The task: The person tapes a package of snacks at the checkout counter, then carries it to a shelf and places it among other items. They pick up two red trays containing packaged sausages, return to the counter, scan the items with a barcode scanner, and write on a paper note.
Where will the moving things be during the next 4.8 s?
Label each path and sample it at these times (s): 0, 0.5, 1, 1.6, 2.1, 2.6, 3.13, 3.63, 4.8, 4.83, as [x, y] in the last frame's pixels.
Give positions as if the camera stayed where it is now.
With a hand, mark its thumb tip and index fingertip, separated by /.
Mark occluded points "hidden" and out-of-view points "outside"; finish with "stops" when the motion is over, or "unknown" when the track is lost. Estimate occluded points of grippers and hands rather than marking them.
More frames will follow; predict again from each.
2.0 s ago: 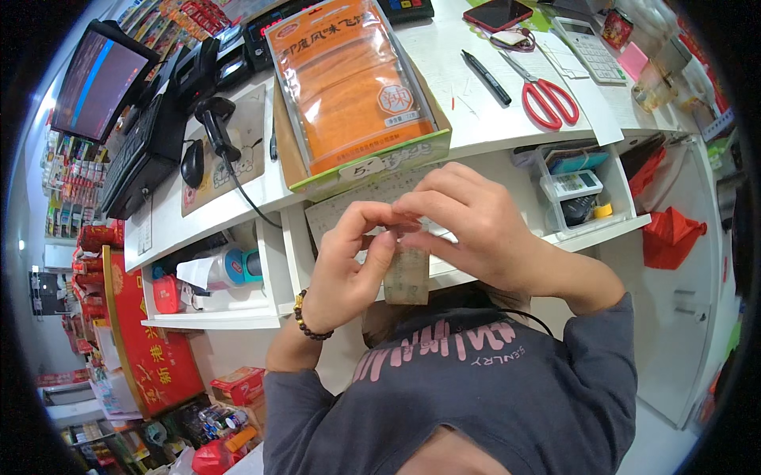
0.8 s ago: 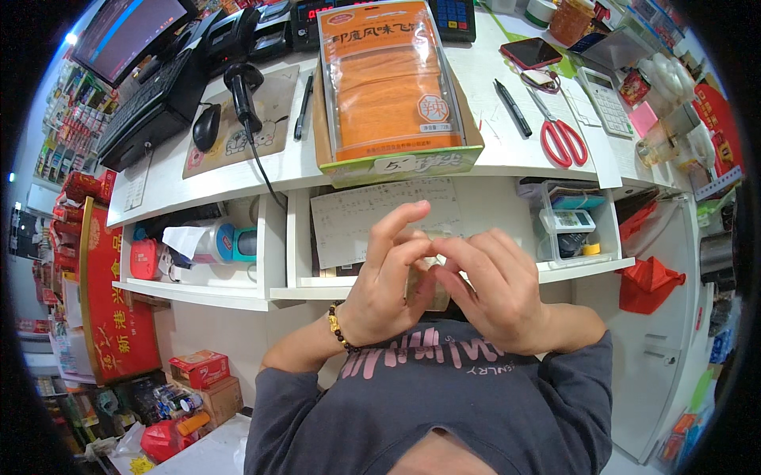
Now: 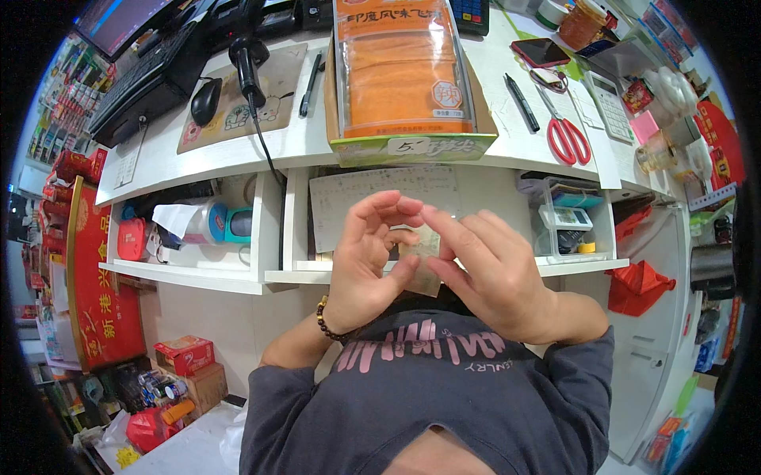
roll of clear tape: [421, 261] [422, 278] [425, 247] [410, 238] [368, 223] [348, 191] [351, 184] [371, 183] hidden hidden
left hand: [417, 259]/[397, 190] [386, 245]/[374, 188] [448, 281]/[427, 225] [435, 259]/[407, 205] [370, 241]/[374, 188] [382, 216]/[378, 152] [392, 202]/[378, 144] [388, 194]/[371, 147] [392, 178]/[374, 138] [392, 178]/[373, 138]
right hand: [442, 268]/[433, 237] [448, 289]/[443, 277] [463, 208]/[466, 201] [468, 212]/[478, 203] [448, 170]/[448, 168] [438, 171]/[448, 157] [437, 159]/[444, 154] [439, 153]/[446, 152] [440, 145]/[449, 146] [439, 144]/[449, 146]

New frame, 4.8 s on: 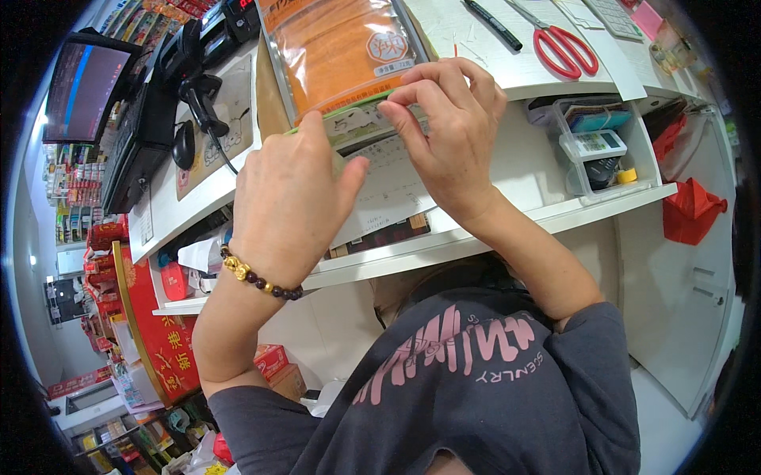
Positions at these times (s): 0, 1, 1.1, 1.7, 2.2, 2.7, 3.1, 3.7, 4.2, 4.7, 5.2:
roll of clear tape: hidden hidden hidden hidden [294, 160] [306, 155] [303, 163] [305, 167] [312, 170] [319, 185] [300, 188]
cardboard tray of orange snack packets: [342, 53] [345, 50] [346, 47] [348, 42] [342, 40] stops
left hand: [350, 164]/[318, 129] [353, 157]/[313, 135] [354, 156]/[315, 132] [354, 154]/[316, 134] [364, 158]/[318, 127] [360, 159]/[318, 130] [354, 166]/[306, 118] [355, 177]/[278, 103] [358, 185]/[286, 120] [362, 224]/[335, 212] [342, 230]/[322, 223]

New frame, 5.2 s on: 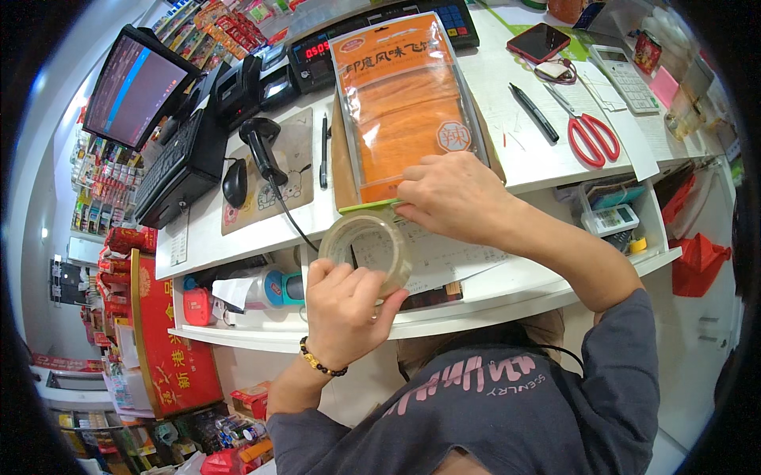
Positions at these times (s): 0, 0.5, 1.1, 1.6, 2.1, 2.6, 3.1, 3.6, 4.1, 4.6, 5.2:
roll of clear tape: [365, 253] [359, 254] [355, 254] [352, 251] [350, 250] [350, 252] [345, 254] [344, 254] [341, 256] [330, 251] [331, 252]
red-handled scissors: [584, 127] [584, 127] [584, 127] [584, 127] [584, 127] [584, 127] [584, 127] [584, 127] [587, 118] [591, 109] [371, 186]
left hand: [398, 294]/[383, 287] [396, 292]/[380, 289] [393, 293]/[373, 292] [390, 291]/[371, 289] [393, 289]/[372, 288] [397, 289]/[375, 291] [374, 295]/[350, 290] [367, 297]/[344, 287] [366, 297]/[348, 290] [375, 292]/[356, 286] [380, 293]/[361, 288]
right hand: [405, 211]/[421, 202] [406, 211]/[424, 200] [406, 218]/[418, 197] [385, 216]/[398, 200] [390, 209]/[392, 199] [388, 211]/[395, 204] [381, 225]/[396, 206] [384, 223]/[402, 210] [537, 129]/[540, 124] [597, 120]/[606, 118] [429, 173]/[398, 170]

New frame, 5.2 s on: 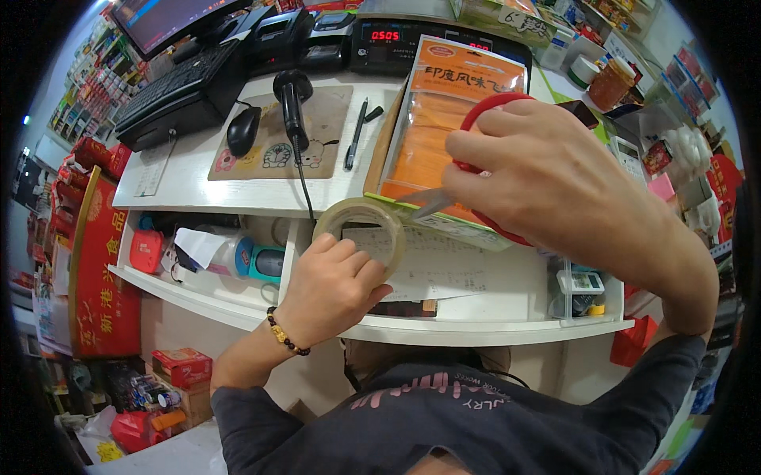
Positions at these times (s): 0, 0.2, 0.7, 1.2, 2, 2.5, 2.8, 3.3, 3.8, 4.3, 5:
roll of clear tape: [359, 237] [359, 238] [360, 238] [355, 244] [307, 260] [227, 173] [233, 171] [231, 177] stops
red-handled scissors: [458, 190] [424, 193] [391, 102] hidden hidden [599, 148] [592, 191] [587, 198] [590, 203] stops
cardboard tray of orange snack packets: [446, 125] [446, 125] [446, 125] [446, 125] [446, 125] [446, 125] [446, 125] [456, 143] [456, 136] [455, 133] [450, 130]
left hand: [382, 292]/[369, 283] [382, 292]/[368, 282] [379, 290]/[369, 282] [378, 289]/[362, 284] [332, 308]/[315, 297] [257, 193]/[238, 183] [261, 190]/[239, 179] [418, 216]/[417, 180] [418, 217]/[418, 201] [406, 212]/[407, 206] [405, 213]/[401, 203]
right hand: [499, 198]/[480, 185] [488, 201]/[476, 193] [432, 188]/[424, 179] [415, 183]/[417, 179] [369, 175]/[353, 168] [590, 151]/[598, 133] [590, 193]/[600, 184] [586, 195]/[595, 187] [433, 219]/[451, 213] [452, 228]/[459, 215] [451, 225]/[458, 213]

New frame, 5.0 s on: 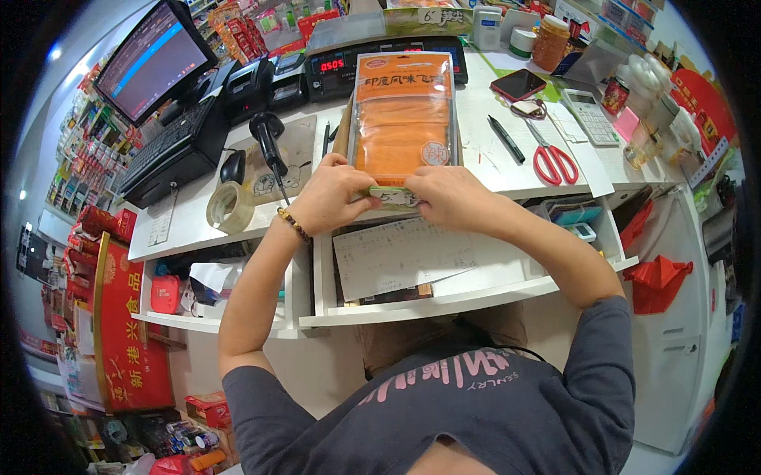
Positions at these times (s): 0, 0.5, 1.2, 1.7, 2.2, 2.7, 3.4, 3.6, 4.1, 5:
cardboard tray of orange snack packets: [402, 128] [398, 124] [395, 124] [394, 125] [386, 121] [311, 25] [332, 18] [339, 14] [333, 17] [272, 19]
cardboard tray of dried sweet potato packets: [428, 14] [428, 14] [428, 14] [428, 14] [428, 14] [428, 14] [428, 14] [428, 14] [422, 2] outside
wide white drawer with papers: [464, 261] [464, 261] [464, 261] [464, 261] [464, 261] [479, 259] [475, 236] [476, 234] [477, 236] [447, 227]
left hand: [374, 205]/[370, 198] [372, 203]/[372, 197] [374, 197]/[377, 190] [346, 205]/[380, 192] [376, 206]/[374, 193] [314, 66]/[304, 59] [332, 41]/[330, 29] [378, 35]/[377, 12] [384, 44]/[384, 34] [340, 33]/[328, 25]
right hand: [417, 206]/[422, 194] [409, 199]/[416, 191] [412, 202]/[422, 189] [412, 209]/[416, 193] [433, 228]/[415, 202] [490, 309]/[489, 300] [482, 258]/[478, 246] [484, 253]/[477, 240] [478, 247]/[471, 236] [513, 127]/[506, 105]

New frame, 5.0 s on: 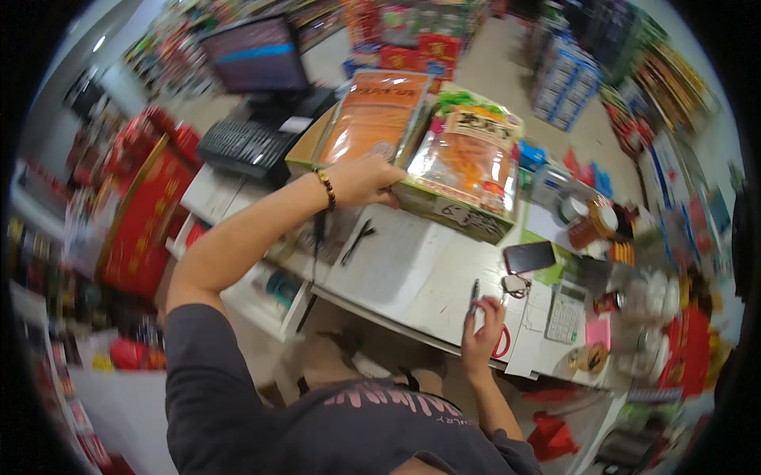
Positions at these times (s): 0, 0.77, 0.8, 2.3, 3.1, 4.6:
cardboard tray of orange snack packets: [363, 125] [91, 243] [88, 245] [105, 208] [143, 132] [169, 67]
cardboard tray of dried sweet potato packets: [466, 164] [121, 227] [115, 228] [125, 187] [156, 134] [185, 54]
left hand: [393, 205]/[390, 188] [122, 296]/[115, 290] [119, 295]/[113, 289] [124, 231]/[120, 227] [140, 161]/[140, 159] [177, 73]/[176, 72]
right hand: [465, 318]/[470, 305] [291, 329]/[287, 326] [292, 328]/[288, 324] [167, 215]/[176, 216] [152, 156]/[158, 158] [192, 56]/[192, 61]

